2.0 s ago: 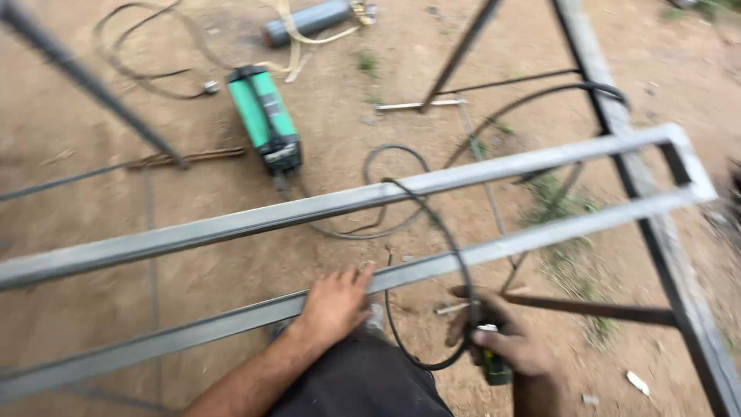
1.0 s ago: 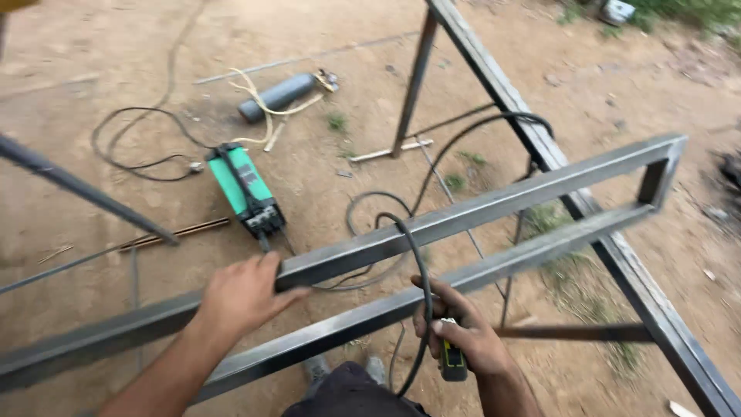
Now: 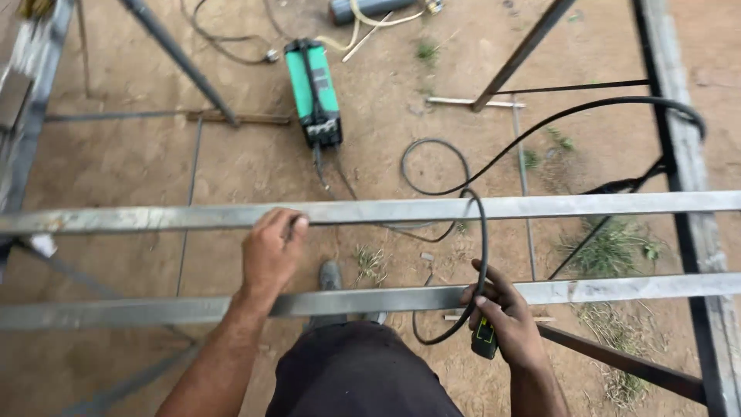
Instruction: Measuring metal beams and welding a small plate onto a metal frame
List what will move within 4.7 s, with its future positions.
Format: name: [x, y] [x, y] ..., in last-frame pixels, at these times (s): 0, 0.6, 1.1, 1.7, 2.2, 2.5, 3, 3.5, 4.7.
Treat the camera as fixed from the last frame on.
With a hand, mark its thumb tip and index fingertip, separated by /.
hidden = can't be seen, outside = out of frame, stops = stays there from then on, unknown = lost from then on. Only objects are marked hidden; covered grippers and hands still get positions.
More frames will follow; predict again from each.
rectangular steel tube frame: [347, 257] [336, 231] stops
yellow and black tape measure: [485, 337] [435, 373] [447, 381] [578, 331] [579, 324] [482, 332] [286, 358] [254, 349] outside
black ground cable with bare copper end: [483, 249] [472, 262] [481, 249] stops
left hand: [304, 219]/[304, 219] outside/[414, 313] [459, 406]/[483, 353] [601, 313]/[590, 319] [597, 295]/[576, 298] [497, 305]/[482, 302] [298, 331]/[278, 334] [265, 325]/[244, 326] outside
right hand: [479, 295]/[474, 260] [451, 334]/[452, 307] [458, 387]/[465, 373] outside outside unknown

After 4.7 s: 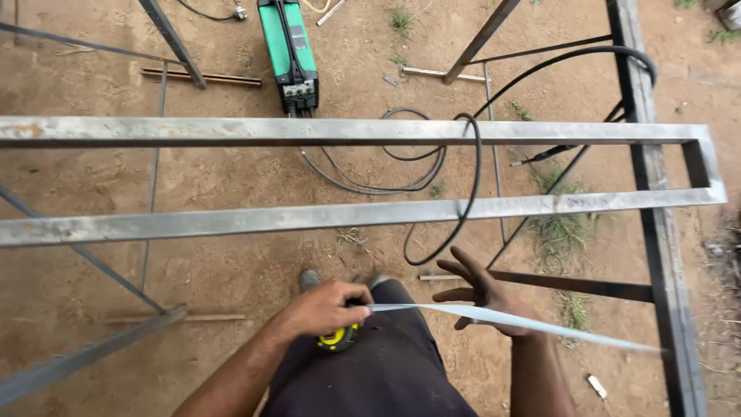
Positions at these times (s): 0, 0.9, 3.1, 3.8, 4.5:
yellow and black tape measure: [338, 334] outside hidden hidden hidden
black ground cable with bare copper end: [472, 191] [472, 191] [472, 191] [450, 214] [499, 156]
left hand: [365, 311]/[369, 313] outside outside [440, 269]/[435, 253] [514, 191]/[516, 183]
right hand: [464, 318]/[454, 250] [444, 350]/[446, 295] outside [457, 411]/[457, 374] [454, 261]/[465, 234]

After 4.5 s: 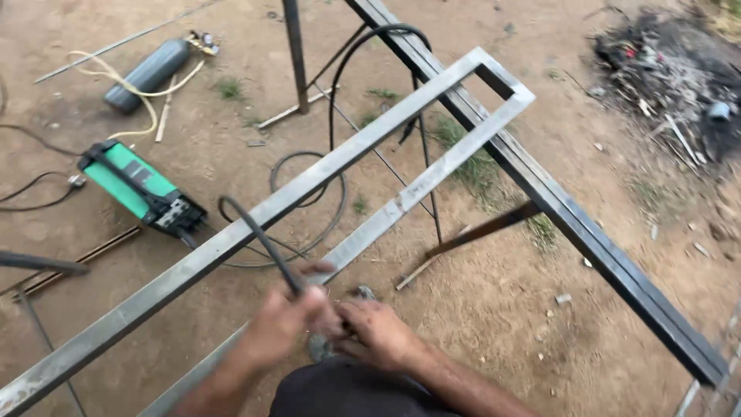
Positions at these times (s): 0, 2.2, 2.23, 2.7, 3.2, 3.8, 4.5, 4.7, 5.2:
black ground cable with bare copper end: [278, 261] outside outside outside outside outside outside outside outside
left hand: [311, 282]/[319, 262] outside outside outside outside outside outside outside outside
right hand: [333, 349]/[330, 315] outside outside outside outside outside outside outside outside

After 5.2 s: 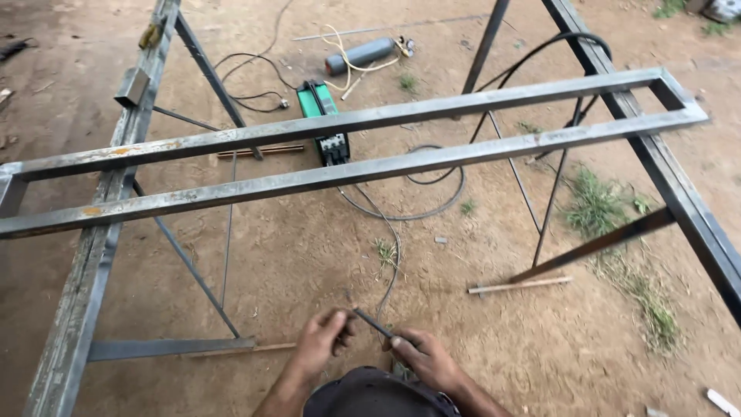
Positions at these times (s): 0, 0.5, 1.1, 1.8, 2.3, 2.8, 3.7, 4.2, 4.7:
black ground cable with bare copper end: [376, 326] [433, 286] [426, 319] [359, 355] [358, 383] [345, 392] [339, 390] [334, 381] [342, 374]
left hand: [342, 315]/[356, 319] [403, 309]/[403, 320] [388, 313]/[380, 325] [356, 352]/[367, 359] [345, 380]/[356, 383] [334, 388]/[342, 394] [337, 387]/[344, 392] [342, 403]/[324, 379] [343, 387]/[329, 380]
right hand: [393, 339]/[387, 353] [436, 298]/[423, 296] [423, 343]/[412, 335] [363, 385]/[363, 374] [365, 390]/[373, 385] [348, 414]/[355, 388] [341, 406]/[350, 394] [338, 400]/[346, 388] [357, 394]/[361, 377]

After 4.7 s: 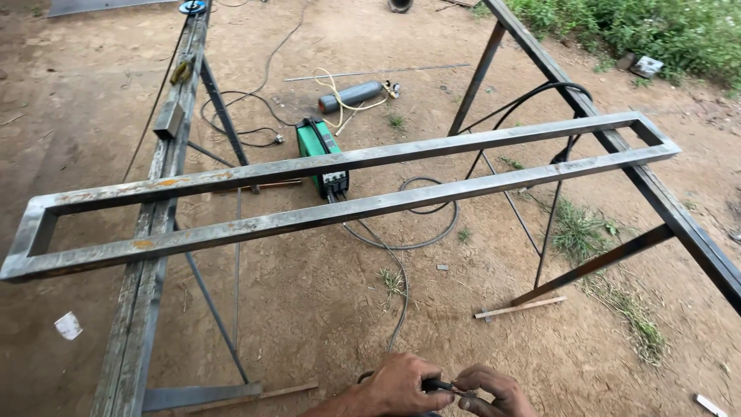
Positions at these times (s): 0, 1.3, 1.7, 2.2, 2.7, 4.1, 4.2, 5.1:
black ground cable with bare copper end: [440, 386] [426, 351] [450, 313] [474, 251] [450, 215] [614, 226] [652, 247] outside
left hand: [448, 396]/[426, 393] [437, 337]/[439, 349] [378, 267]/[407, 264] [368, 237]/[396, 224] [348, 221]/[377, 203] [545, 87]/[546, 97] [617, 125]/[606, 135] outside
right hand: [459, 403]/[457, 387] [454, 393]/[443, 359] [446, 353]/[434, 355] [477, 287]/[463, 294] [456, 239]/[445, 251] [598, 233]/[580, 229] [630, 247]/[611, 242] outside

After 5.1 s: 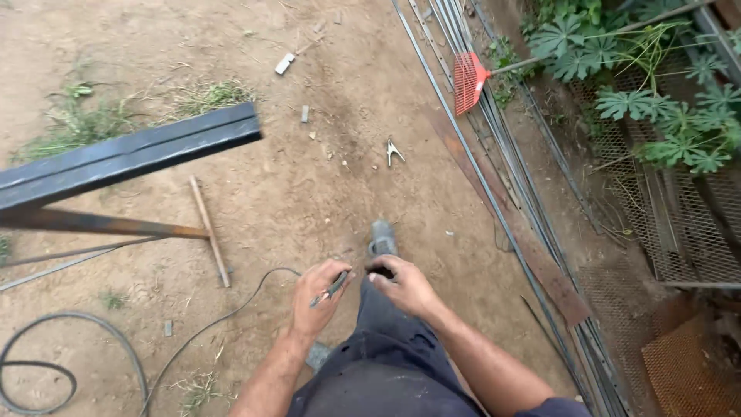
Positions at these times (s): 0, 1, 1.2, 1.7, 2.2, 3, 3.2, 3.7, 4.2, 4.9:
black ground cable with bare copper end: [331, 287] [371, 200] [371, 210] [345, 233] [326, 351] outside outside outside outside outside
metal spring clamp: [394, 152] [394, 152] [394, 152] [378, 184] [377, 354] outside outside outside outside outside
left hand: [355, 274]/[350, 270] [384, 190]/[388, 196] [385, 199]/[388, 206] [360, 207]/[371, 213] [353, 352]/[359, 354] outside outside outside outside outside
right hand: [370, 277]/[367, 268] [398, 171]/[400, 170] [402, 174]/[401, 175] [399, 181]/[389, 174] [404, 358]/[363, 347] outside outside outside outside outside

